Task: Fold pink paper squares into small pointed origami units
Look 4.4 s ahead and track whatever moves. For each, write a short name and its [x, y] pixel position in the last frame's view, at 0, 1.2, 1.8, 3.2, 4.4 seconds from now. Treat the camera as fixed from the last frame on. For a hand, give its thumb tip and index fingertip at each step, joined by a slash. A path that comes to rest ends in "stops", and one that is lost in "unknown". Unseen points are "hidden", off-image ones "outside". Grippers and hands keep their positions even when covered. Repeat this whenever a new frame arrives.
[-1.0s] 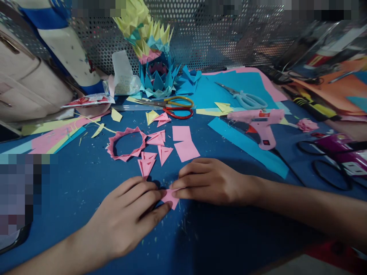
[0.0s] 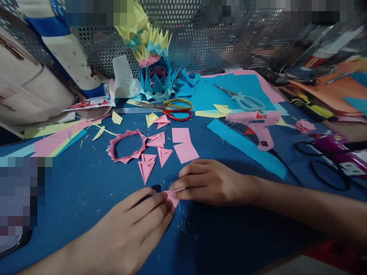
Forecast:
pink paper square: [172, 197] [173, 197] [168, 203] [173, 198] [168, 209]
left hand: [160, 231]/[176, 212] [165, 241]/[176, 215] [166, 249]/[177, 215] [165, 187]/[162, 190] [160, 199]/[158, 203]
right hand: [187, 196]/[174, 197] [195, 192]/[190, 190] [170, 212]/[154, 194] [175, 194]/[177, 200] [168, 130]/[166, 124]

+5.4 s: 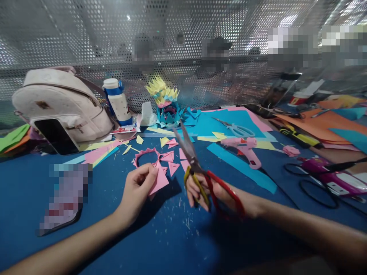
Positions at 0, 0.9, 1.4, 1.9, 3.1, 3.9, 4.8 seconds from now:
pink paper square: [159, 180] [173, 177] [173, 176] [174, 177] [171, 176] [173, 177] [144, 158]
scissors with red and yellow handles: [199, 173] [198, 190] [199, 190] [198, 190] [194, 188] [198, 177] [190, 168]
left hand: [159, 168]/[153, 187] [172, 160]/[167, 174] [171, 161]/[168, 174] [173, 161]/[168, 174] [170, 159]/[166, 173] [175, 162]/[170, 175] [155, 156]/[156, 157]
right hand: [214, 184]/[200, 194] [201, 202]/[207, 211] [203, 202]/[209, 213] [201, 200]/[205, 214] [190, 198]/[203, 206] [194, 186]/[204, 195] [197, 171]/[196, 168]

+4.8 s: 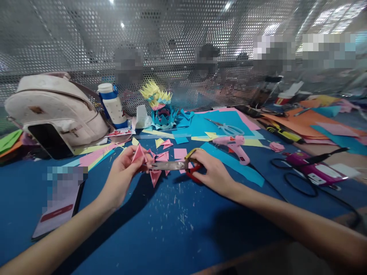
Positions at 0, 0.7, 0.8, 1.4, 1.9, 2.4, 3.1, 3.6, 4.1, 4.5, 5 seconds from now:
pink paper square: [139, 157] [146, 172] [145, 172] [145, 176] [140, 172] [141, 171] [147, 165] [170, 188] [179, 198] [179, 194] [179, 194]
scissors with red and yellow handles: [183, 165] [182, 167] [182, 165] [182, 162] [183, 163] [183, 140] [177, 136] [173, 134] stops
left hand: [149, 154]/[150, 155] [152, 164]/[158, 170] [151, 164]/[157, 170] [151, 165]/[157, 170] [148, 163]/[153, 170] [148, 163]/[149, 168] [153, 162]/[155, 159] [168, 182]/[166, 184] [171, 194]/[178, 195] [174, 195]/[178, 199] [175, 197]/[179, 202]
right hand: [190, 168]/[189, 165] [190, 170]/[186, 166] [190, 170]/[187, 165] [189, 165]/[187, 161] [191, 168]/[189, 163] [188, 146]/[189, 141] [165, 136]/[166, 133] [172, 178]/[175, 179] [183, 190]/[181, 192] [188, 189]/[184, 194] [187, 190]/[186, 195]

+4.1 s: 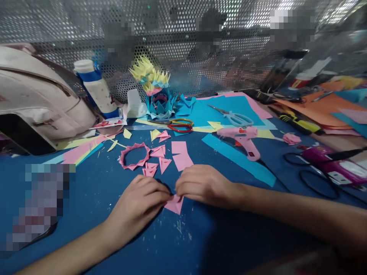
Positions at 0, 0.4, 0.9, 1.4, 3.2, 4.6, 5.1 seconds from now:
pink paper square: [174, 203] [175, 199] [174, 199] [175, 199] [172, 202] [175, 202] [172, 195]
left hand: [165, 199]/[174, 200] [168, 203]/[174, 204] [169, 205]/[175, 208] [166, 213]/[176, 211] unknown
right hand: [180, 194]/[177, 195] [186, 194]/[181, 199] [184, 195]/[183, 200] [186, 195]/[181, 199] [180, 217]/[166, 200] [176, 196]/[179, 194] [182, 191]/[182, 195]

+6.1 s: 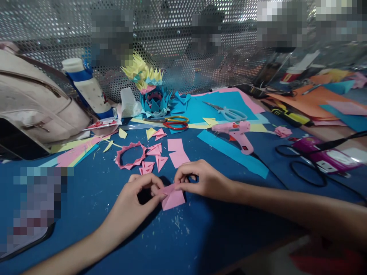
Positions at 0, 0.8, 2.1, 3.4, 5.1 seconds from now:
pink paper square: [172, 197] [171, 203] stops
left hand: [164, 190]/[164, 195] [163, 195]/[165, 198] [157, 211]/[170, 208] [166, 207]/[170, 205] [165, 234]/[167, 223]
right hand: [174, 189]/[177, 187] [177, 195]/[190, 201] [182, 206]/[174, 205] [180, 205]/[178, 205] [179, 215]/[173, 204]

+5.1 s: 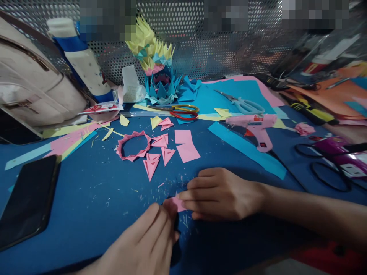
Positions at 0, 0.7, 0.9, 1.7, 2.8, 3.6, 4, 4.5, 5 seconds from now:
pink paper square: [178, 204] [179, 205] [182, 206] [179, 203] [175, 193] [176, 189] [177, 186] [175, 187] [179, 193]
left hand: [175, 237]/[175, 223] [172, 241]/[176, 219] [178, 237]/[178, 214] [180, 207]/[174, 201] [165, 183]/[164, 176] [168, 187]/[168, 183] [166, 184]/[166, 186] [168, 187]/[171, 178] [167, 186]/[171, 177]
right hand: [191, 217]/[182, 203] [199, 205]/[193, 200] [200, 207]/[192, 200] [183, 215]/[185, 196] [185, 194]/[195, 194] [184, 199]/[193, 194] [183, 192]/[196, 191] [182, 183]/[198, 189] [181, 194]/[190, 198]

